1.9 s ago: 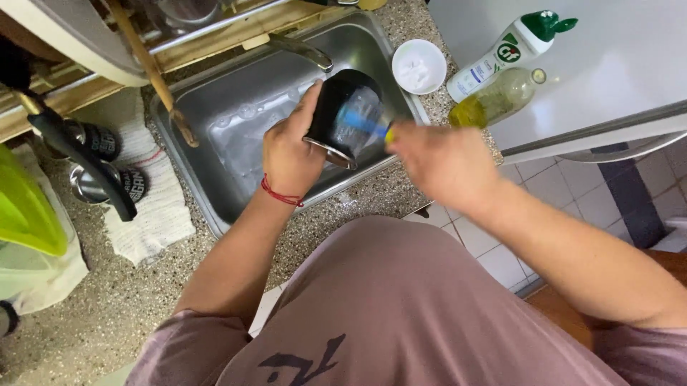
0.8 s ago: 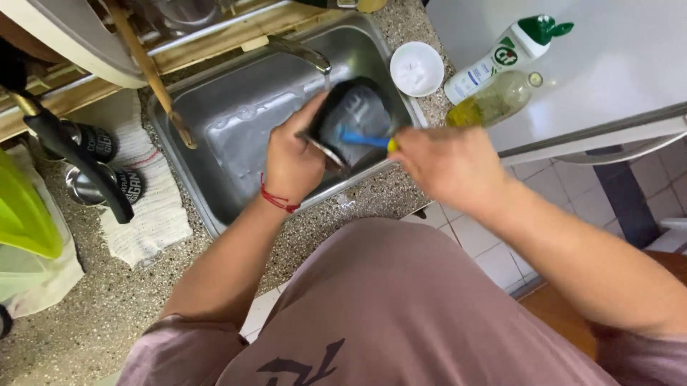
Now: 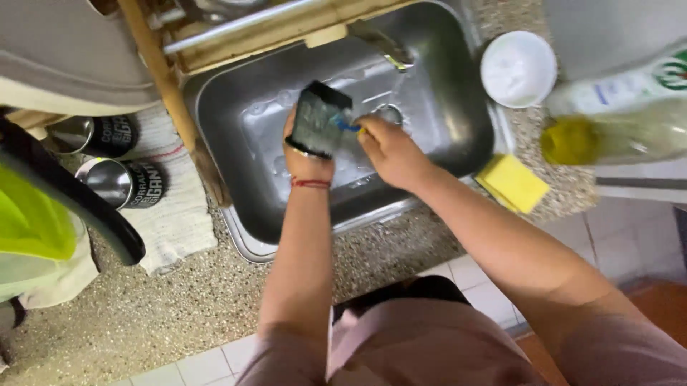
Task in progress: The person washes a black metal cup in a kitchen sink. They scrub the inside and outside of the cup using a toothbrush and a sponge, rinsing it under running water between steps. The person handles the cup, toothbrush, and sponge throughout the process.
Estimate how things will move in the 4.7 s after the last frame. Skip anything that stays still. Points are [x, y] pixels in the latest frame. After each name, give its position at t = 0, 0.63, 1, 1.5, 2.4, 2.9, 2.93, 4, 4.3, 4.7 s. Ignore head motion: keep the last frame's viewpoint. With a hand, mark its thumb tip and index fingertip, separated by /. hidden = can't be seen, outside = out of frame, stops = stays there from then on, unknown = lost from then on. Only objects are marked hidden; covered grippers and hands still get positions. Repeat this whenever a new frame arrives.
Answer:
black metal cup with white lettering: [319, 121] [302, 92] [313, 100] [310, 102] [313, 99] [315, 100] [314, 98] [309, 103] [311, 105] [314, 106]
blue and yellow toothbrush: [360, 129] [343, 103] [333, 128] [346, 112] [350, 105] [347, 118] [340, 132] [341, 127] [345, 126] [344, 132]
left hand: [315, 115]/[316, 115] [301, 119]/[300, 119] [305, 119]/[303, 118] [309, 121]/[306, 119] [320, 116]/[315, 111] [309, 120]/[311, 95] [309, 117]/[303, 93] [303, 112]/[287, 88] [295, 111]/[288, 86] [306, 110]/[294, 83]
right hand: [361, 135]/[355, 127] [338, 110]/[341, 116] [328, 127]/[330, 133] [343, 117]/[345, 124] [351, 103]/[351, 117] [349, 126]/[347, 136] [348, 125]/[346, 136] [342, 131]/[343, 141] stops

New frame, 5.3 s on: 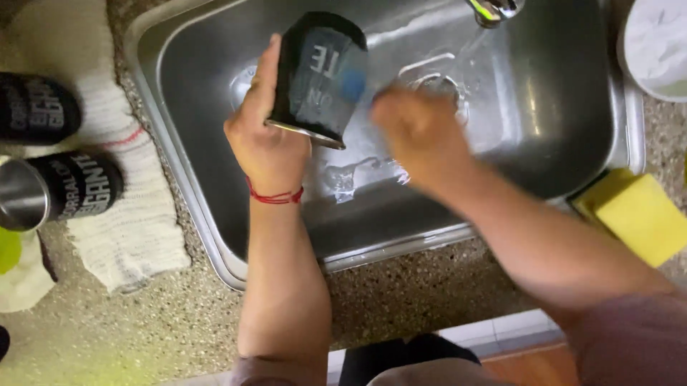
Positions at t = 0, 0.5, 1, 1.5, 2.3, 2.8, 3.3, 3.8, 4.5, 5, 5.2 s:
black metal cup with white lettering: [319, 78] [320, 85] [329, 92] [332, 94] [322, 90] [327, 91] stops
blue and yellow toothbrush: [377, 100] [362, 126] [380, 92] [369, 112] [368, 110] [380, 93] [376, 97] [379, 94] [389, 78] [373, 113] [371, 109]
left hand: [287, 93]/[272, 46] [294, 87]/[277, 49] [276, 118]/[290, 60] [269, 112]/[299, 56] [289, 86]/[284, 54] [282, 99]/[291, 60] [270, 101]/[291, 59] [265, 121]/[290, 60] [273, 115]/[297, 57] [291, 96]/[295, 50] [286, 103]/[296, 52]
right hand: [378, 111]/[369, 125] [363, 130]/[371, 151] [383, 97]/[377, 114] [370, 117]/[381, 146] [370, 118]/[366, 129] [379, 96]/[376, 112] [376, 103]/[377, 128] [380, 100]/[374, 117] [394, 77]/[408, 115] [376, 118]/[388, 139] [375, 112]/[383, 140]

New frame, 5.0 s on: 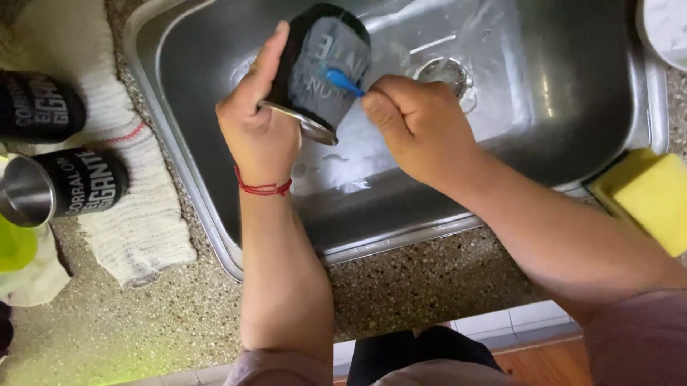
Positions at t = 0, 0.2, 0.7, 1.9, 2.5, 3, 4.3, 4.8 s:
black metal cup with white lettering: [320, 71] [319, 71] [310, 68] [320, 60] [312, 49] [308, 57] [308, 64] [316, 63]
blue and yellow toothbrush: [365, 95] [363, 91] [371, 77] [379, 58] [351, 107] [365, 84] [372, 69] [356, 100]
left hand: [281, 82]/[281, 32] [277, 89]/[282, 34] [268, 96]/[267, 30] [320, 83]/[312, 103] [300, 74]/[290, 83] [257, 76]/[286, 75] [284, 88]/[266, 24] [282, 90]/[275, 27]
right hand: [368, 100]/[383, 123] [367, 94]/[378, 124] [374, 85]/[366, 98] [383, 59]/[388, 90] [350, 109]/[368, 132] [369, 90]/[364, 113] [374, 71]/[390, 103] [359, 106]/[380, 134]

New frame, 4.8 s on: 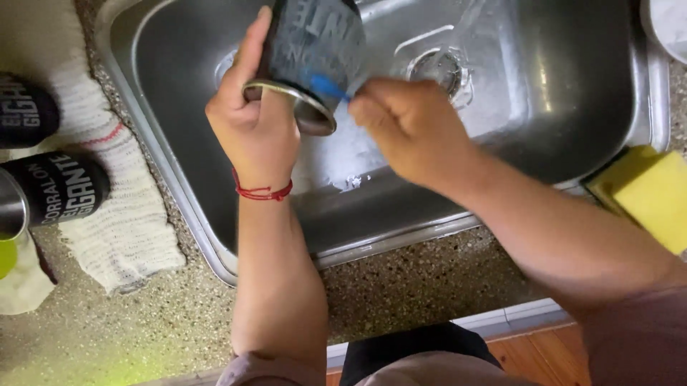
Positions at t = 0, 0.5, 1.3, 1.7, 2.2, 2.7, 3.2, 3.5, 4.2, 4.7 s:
black metal cup with white lettering: [309, 59] [316, 65] [346, 65] [442, 46] [456, 39] [447, 26] [449, 10] [463, 7] [491, 9] [478, 14]
blue and yellow toothbrush: [352, 100] [359, 92] [518, 80] [505, 74] [520, 54] [506, 56] [489, 51] [485, 72] [527, 45] [521, 48]
left hand: [273, 87]/[264, 20] [274, 88]/[280, 29] [298, 93]/[321, 25] [382, 76]/outside [427, 46]/outside [422, 3]/outside [435, 1]/outside [508, 49]/outside [453, 55]/outside [452, 50]/[464, 16]
right hand: [355, 107]/[377, 135] [359, 89]/[372, 125] [475, 106]/[448, 124] [520, 2]/[509, 19] outside outside outside outside outside [558, 3]/outside

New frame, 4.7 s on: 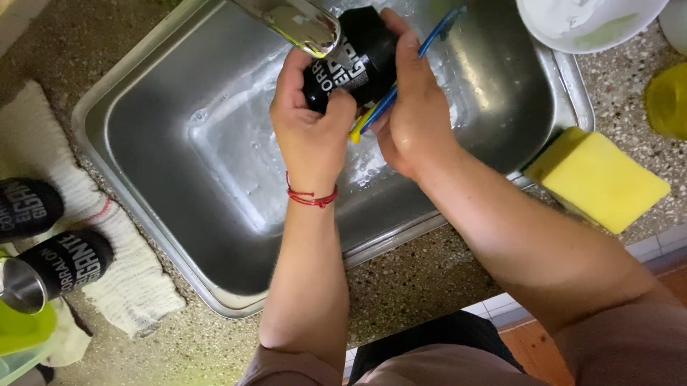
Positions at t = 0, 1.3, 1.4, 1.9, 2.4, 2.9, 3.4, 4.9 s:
black metal cup with white lettering: [350, 60] [392, 50] [404, 37] [409, 38] [422, 22] [440, 18] [429, 40] [247, 126]
blue and yellow toothbrush: [404, 75] [418, 94] [425, 81] [430, 85] [448, 68] [488, 55] [470, 72] [372, 123]
small white bowl: [588, 20] [588, 20] [588, 20] [588, 20] [541, 46] [591, 22] [599, 36] [599, 36]
left hand: [334, 96]/[332, 68] [337, 78]/[339, 64] [346, 67]/[354, 37] [356, 69]/[353, 44] [410, 61]/[447, 47] [432, 55]/[455, 45] [359, 66]/[367, 75] [233, 156]/[225, 99]
right hand: [414, 37]/[385, 12] [446, 9]/[430, 34] [461, 3]/[439, 8] [481, 1]/[456, 15] outside/[472, 4] outside outside [363, 89]/[354, 111]

